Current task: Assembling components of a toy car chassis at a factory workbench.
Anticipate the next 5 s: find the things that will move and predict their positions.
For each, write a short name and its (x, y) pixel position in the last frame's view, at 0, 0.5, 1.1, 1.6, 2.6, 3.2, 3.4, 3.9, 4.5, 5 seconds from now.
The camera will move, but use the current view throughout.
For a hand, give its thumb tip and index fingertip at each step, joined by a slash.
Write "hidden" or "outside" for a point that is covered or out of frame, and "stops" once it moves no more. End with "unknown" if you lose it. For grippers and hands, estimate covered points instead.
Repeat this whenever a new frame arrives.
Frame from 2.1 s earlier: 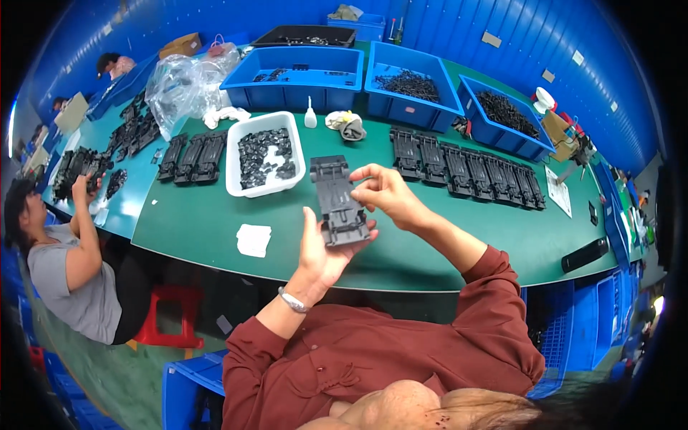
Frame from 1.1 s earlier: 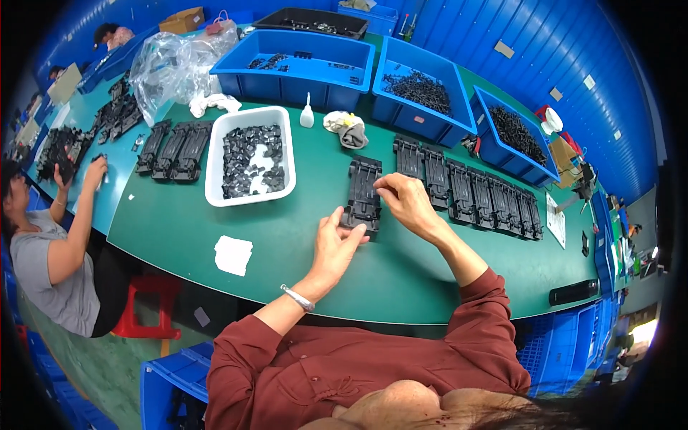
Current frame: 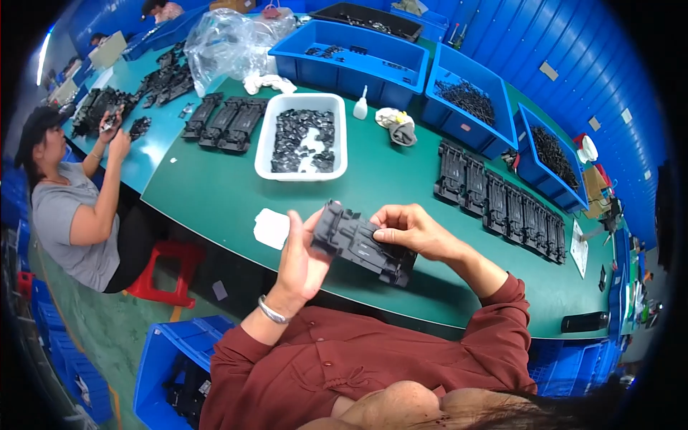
black toy car chassis: (363, 244) (306, 270) (310, 283) (311, 287) (312, 289) (314, 289) (315, 289) (314, 289) (315, 289) (324, 271)
left hand: (296, 213)/(337, 207) (301, 260)/(314, 241) (310, 271)/(327, 260) (316, 277)/(327, 269) (314, 275)/(330, 267) (302, 263)/(326, 259) (299, 260)/(326, 258) (295, 259)/(326, 258) (297, 259)/(326, 259) (305, 247)/(326, 235)
right hand: (375, 235)/(369, 231) (337, 242)/(337, 233) (331, 252)/(323, 247) (327, 256)/(322, 252) (331, 259)/(326, 255) (326, 254)/(326, 250) (327, 254)/(327, 249) (329, 256)/(327, 251) (329, 255)/(326, 250) (341, 241)/(339, 223)

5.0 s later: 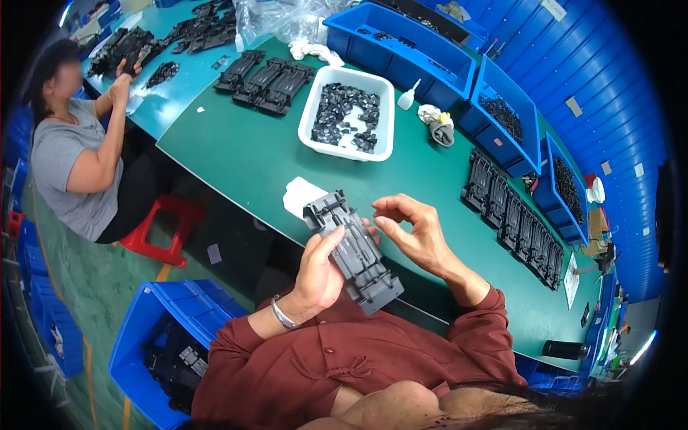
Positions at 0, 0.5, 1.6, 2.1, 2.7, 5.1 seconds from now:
black toy car chassis: (354, 253) (405, 210) (467, 172) (459, 163) stops
crumpled gray and white rag: (436, 123) (436, 123) (436, 123) (429, 117) (424, 103) (432, 106)
left hand: (339, 224)/(360, 216) (390, 229)/(394, 209) (382, 247)/(385, 228) (370, 249)/(377, 233) (360, 253)/(370, 239) (265, 251)/(272, 244)
right hand: (376, 225)/(375, 206) (393, 233)/(387, 185) (462, 168)/(442, 162) (429, 136)/(430, 109) (422, 114)/(424, 100) (432, 145)/(432, 143)

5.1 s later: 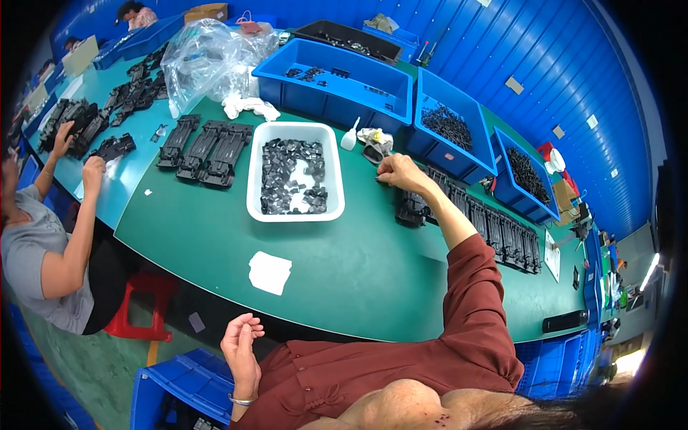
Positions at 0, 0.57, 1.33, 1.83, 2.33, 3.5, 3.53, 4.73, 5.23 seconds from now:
small black plastic part: hidden hidden hidden hidden (304, 182) (315, 310) (316, 311) (307, 300) (310, 304)
right hand: (383, 177)/(383, 174) (388, 163)/(386, 163) (292, 198)/(292, 191) (293, 192)/(296, 188) (307, 182)/(305, 180) (333, 315)/(326, 311) (332, 316)/(326, 313) (315, 303)/(314, 296) (317, 303)/(317, 300)

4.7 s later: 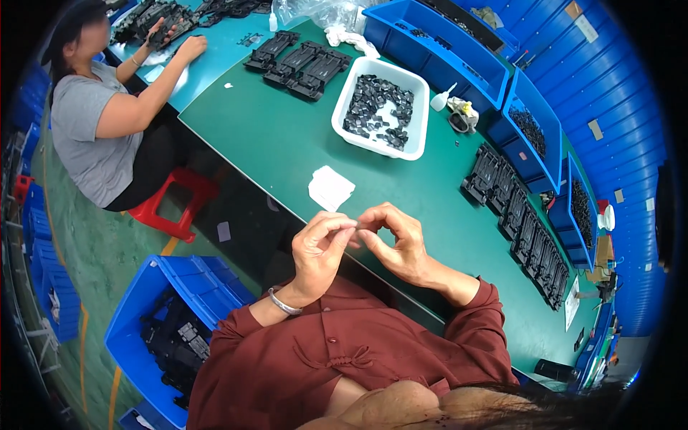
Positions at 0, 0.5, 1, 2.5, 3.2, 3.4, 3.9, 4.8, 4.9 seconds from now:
black toy car chassis: hidden hidden hidden (166, 338) (162, 336) (152, 327) (232, 239) (268, 249) (269, 251)
left hand: (352, 231)/(352, 225) (353, 237)/(352, 230) (341, 236)/(345, 231) (172, 340)/(173, 348) (171, 348)/(169, 347) (165, 341)/(164, 342) (233, 268)/(230, 271) (281, 279)/(278, 270) (280, 281)/(276, 271)
right hand: (363, 233)/(365, 225) (364, 233)/(367, 230) (363, 244)/(362, 235) (325, 275)/(323, 277) (320, 277)/(313, 277) (319, 275)/(312, 275) (329, 275)/(332, 273) (322, 277)/(322, 276) (325, 277)/(323, 276)

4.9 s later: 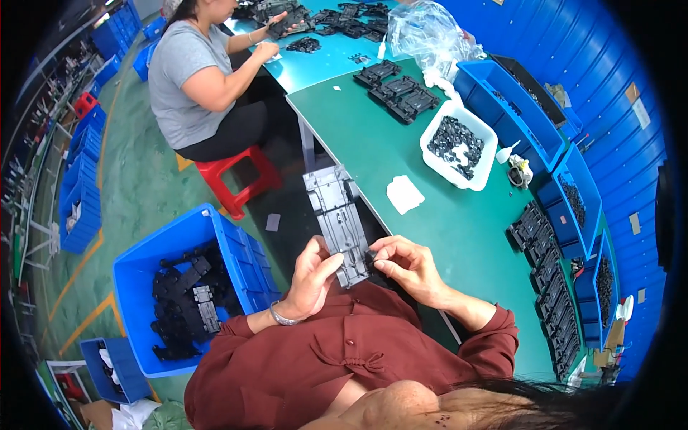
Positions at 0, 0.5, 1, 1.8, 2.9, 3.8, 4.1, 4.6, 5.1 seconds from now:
black toy car chassis: (340, 225) (334, 236) (323, 229) (303, 230) (318, 237) (318, 208) (319, 208) (316, 202) (325, 198)
left hand: (339, 254)/(338, 245) (334, 250)/(337, 229) (322, 236)/(325, 210) (284, 230)/(324, 231) (321, 243)/(320, 233) (311, 220)/(320, 206) (341, 246)/(343, 215) (340, 242)/(339, 213) (350, 241)/(343, 213)
right hand: (379, 263)/(378, 263) (382, 264)/(382, 266) (449, 377)/(441, 379) (475, 346)/(463, 355) (387, 295)/(388, 297) (357, 243)/(354, 245) (357, 241)/(356, 242) (428, 216)/(429, 209) (421, 210)/(420, 202)

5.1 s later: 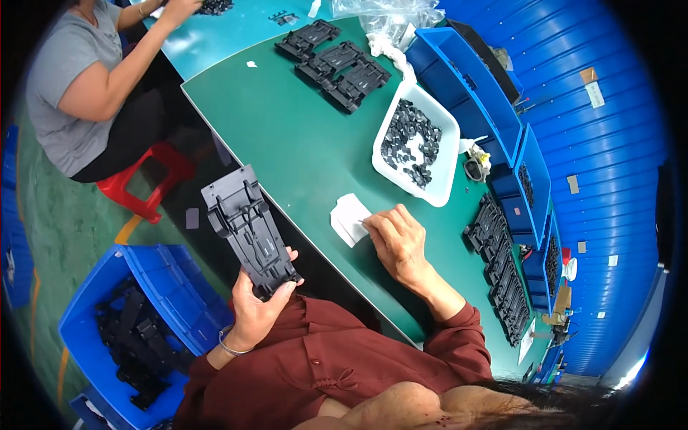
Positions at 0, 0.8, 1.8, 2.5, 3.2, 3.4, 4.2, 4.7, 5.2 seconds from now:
left hand: (292, 283)/(277, 249) (285, 279)/(274, 250) (284, 276)/(272, 249) (282, 279)/(269, 249) stops
right hand: (372, 228)/(372, 223) (373, 237)/(362, 219) (374, 236)/(362, 220) (368, 221)/(367, 216) (369, 222)/(367, 216) (370, 221)/(366, 214) (374, 241)/(355, 223) (377, 229)/(365, 215) (367, 222)/(361, 215)

